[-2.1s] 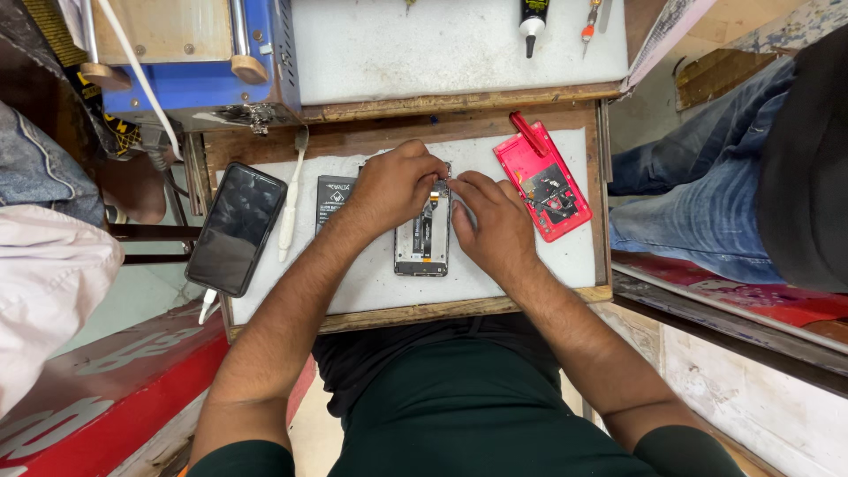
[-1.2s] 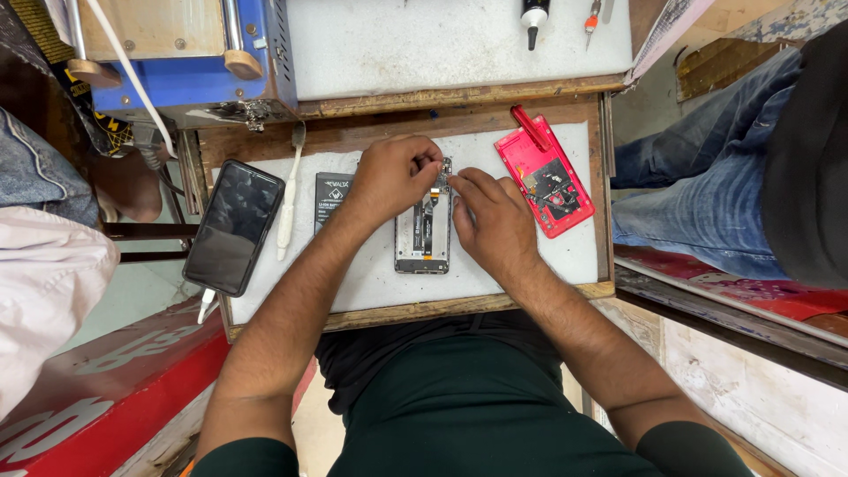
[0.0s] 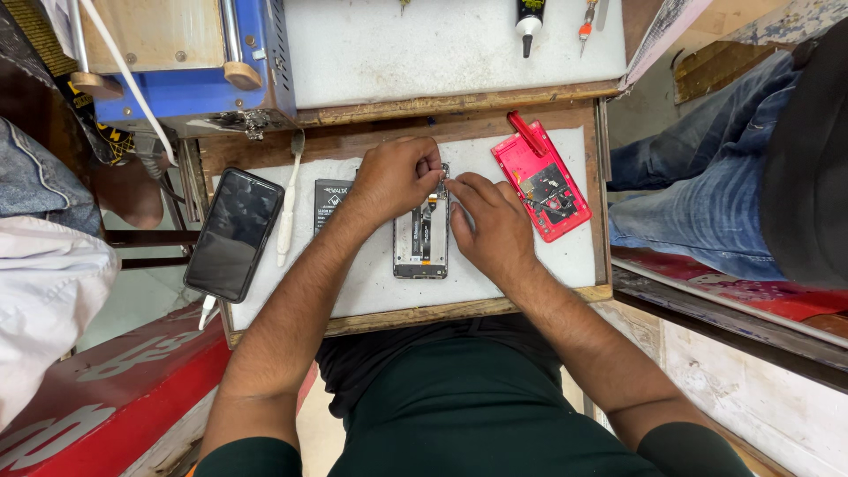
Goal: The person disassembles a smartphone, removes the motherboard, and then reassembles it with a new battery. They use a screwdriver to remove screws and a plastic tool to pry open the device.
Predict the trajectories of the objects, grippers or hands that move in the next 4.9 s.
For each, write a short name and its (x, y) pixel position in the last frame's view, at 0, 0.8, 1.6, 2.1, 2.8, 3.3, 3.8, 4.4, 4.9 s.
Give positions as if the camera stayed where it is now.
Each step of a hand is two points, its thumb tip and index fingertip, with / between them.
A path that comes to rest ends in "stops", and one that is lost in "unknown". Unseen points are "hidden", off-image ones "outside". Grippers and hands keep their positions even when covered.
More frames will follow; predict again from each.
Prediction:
left hand: (435, 175)/(429, 171) (437, 185)/(442, 178) (438, 183)/(446, 170) (439, 196)/(443, 178) (436, 197)/(438, 175) stops

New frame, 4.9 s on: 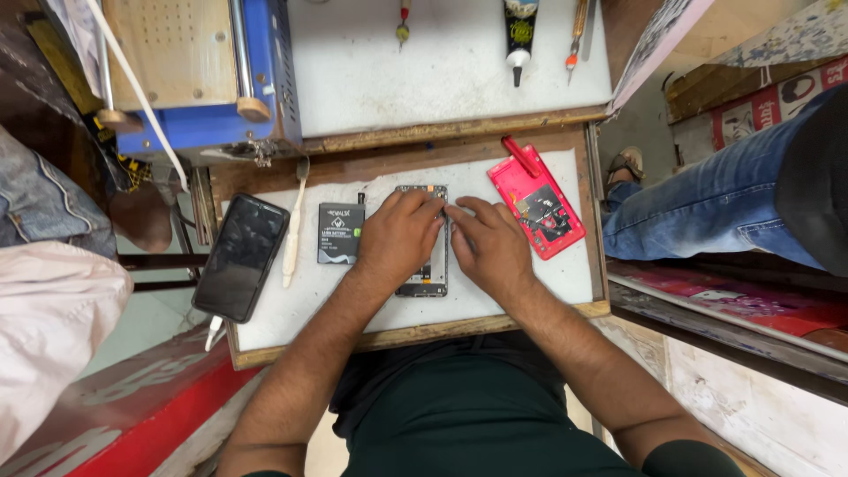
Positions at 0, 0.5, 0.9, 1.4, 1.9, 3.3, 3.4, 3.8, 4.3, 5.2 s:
opened smartphone with exposed motherboard: (423, 241) (420, 241) (420, 241) (420, 240) (421, 240) (420, 226) (418, 226) (419, 223) (424, 235) (424, 232)
dark grey phone battery: (341, 233) (341, 233) (341, 233) (341, 233) (341, 233) (337, 230) (337, 216) (328, 207) stops
left hand: (438, 224)/(440, 204) (436, 201)/(428, 197) (437, 199)/(430, 195) (433, 196)/(430, 192) (427, 188)/(428, 185) (355, 266)/(359, 222) (335, 247)/(354, 207) (413, 272)/(409, 234) (411, 270)/(410, 233) (443, 273)/(450, 250)
right hand: (457, 231)/(449, 206) (455, 230)/(447, 206) (455, 231)/(447, 207) (455, 230)/(447, 206) (454, 230)/(446, 206) (491, 221)/(469, 207) (489, 223)/(467, 208) (489, 221)/(470, 212) (480, 254)/(469, 239) (497, 242)/(482, 231)

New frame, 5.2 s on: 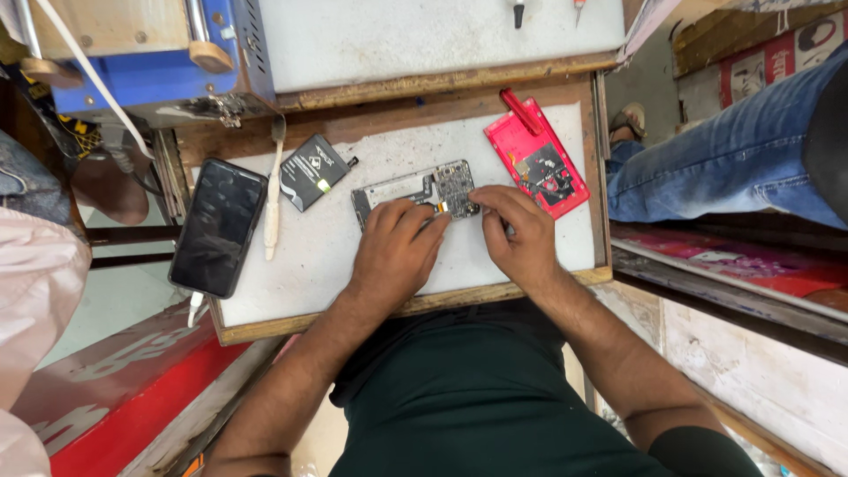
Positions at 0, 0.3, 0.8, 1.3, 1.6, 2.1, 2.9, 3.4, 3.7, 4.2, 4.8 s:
left hand: (437, 241)/(445, 216) (450, 220)/(465, 207) (454, 222)/(461, 206) (453, 219)/(461, 208) (450, 225)/(460, 204) (429, 251)/(443, 222) (439, 244)/(457, 219) stops
right hand: (494, 207)/(478, 195) (496, 206)/(478, 189) (494, 205)/(474, 188) (495, 207)/(476, 189) (493, 209)/(476, 190) (475, 212)/(470, 199) stops

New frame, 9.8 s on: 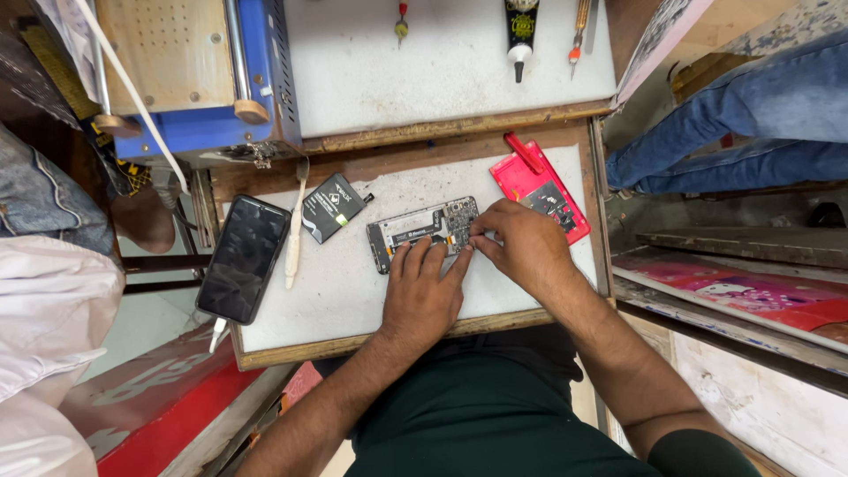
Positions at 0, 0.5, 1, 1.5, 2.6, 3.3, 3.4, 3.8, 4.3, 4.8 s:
right hand: (474, 242)/(477, 233) (475, 242)/(478, 233) (475, 239)/(477, 230) (473, 240)/(478, 232) (472, 236)/(476, 230) (474, 239)/(478, 233) (474, 237)/(477, 233) (511, 295)/(541, 292) (460, 275)/(448, 259) (488, 246)/(472, 227)

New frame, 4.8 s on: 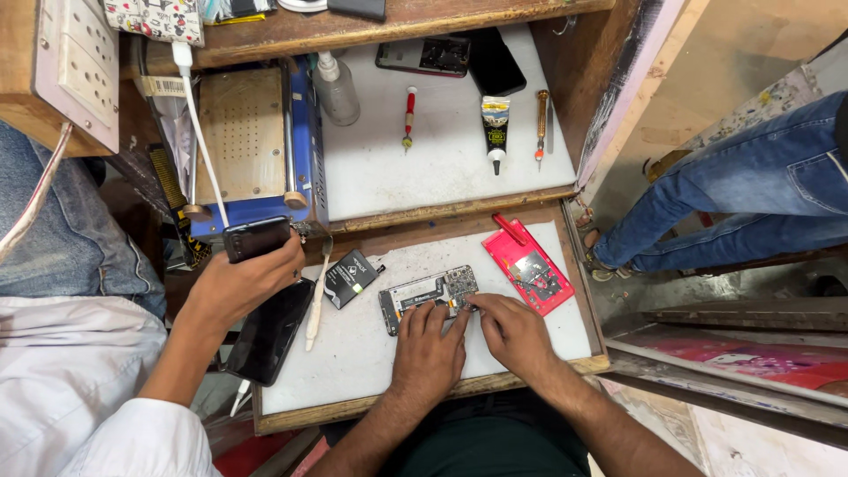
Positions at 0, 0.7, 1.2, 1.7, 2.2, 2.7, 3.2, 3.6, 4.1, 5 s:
opened smartphone with exposed motherboard: (429, 299) (429, 301) (429, 300) (434, 293) (451, 313) (452, 315) (457, 316) (453, 318) (454, 317) (460, 317)
left hand: (459, 342)/(464, 308) (462, 345)/(464, 310) (449, 335)/(450, 300) (445, 324)/(426, 280) (441, 339)/(429, 305) (446, 306)/(438, 263) (447, 311)/(420, 284) (447, 317)/(435, 279) (443, 312)/(433, 276) (421, 311)/(438, 280)
right hand: (487, 312)/(472, 296) (487, 309)/(476, 294) (485, 314)/(470, 293) (489, 309)/(477, 293) (477, 316)/(475, 287) (473, 318)/(472, 281) (468, 305)/(455, 277) (459, 318)/(453, 291) (447, 342)/(448, 291) (464, 336)/(454, 289)

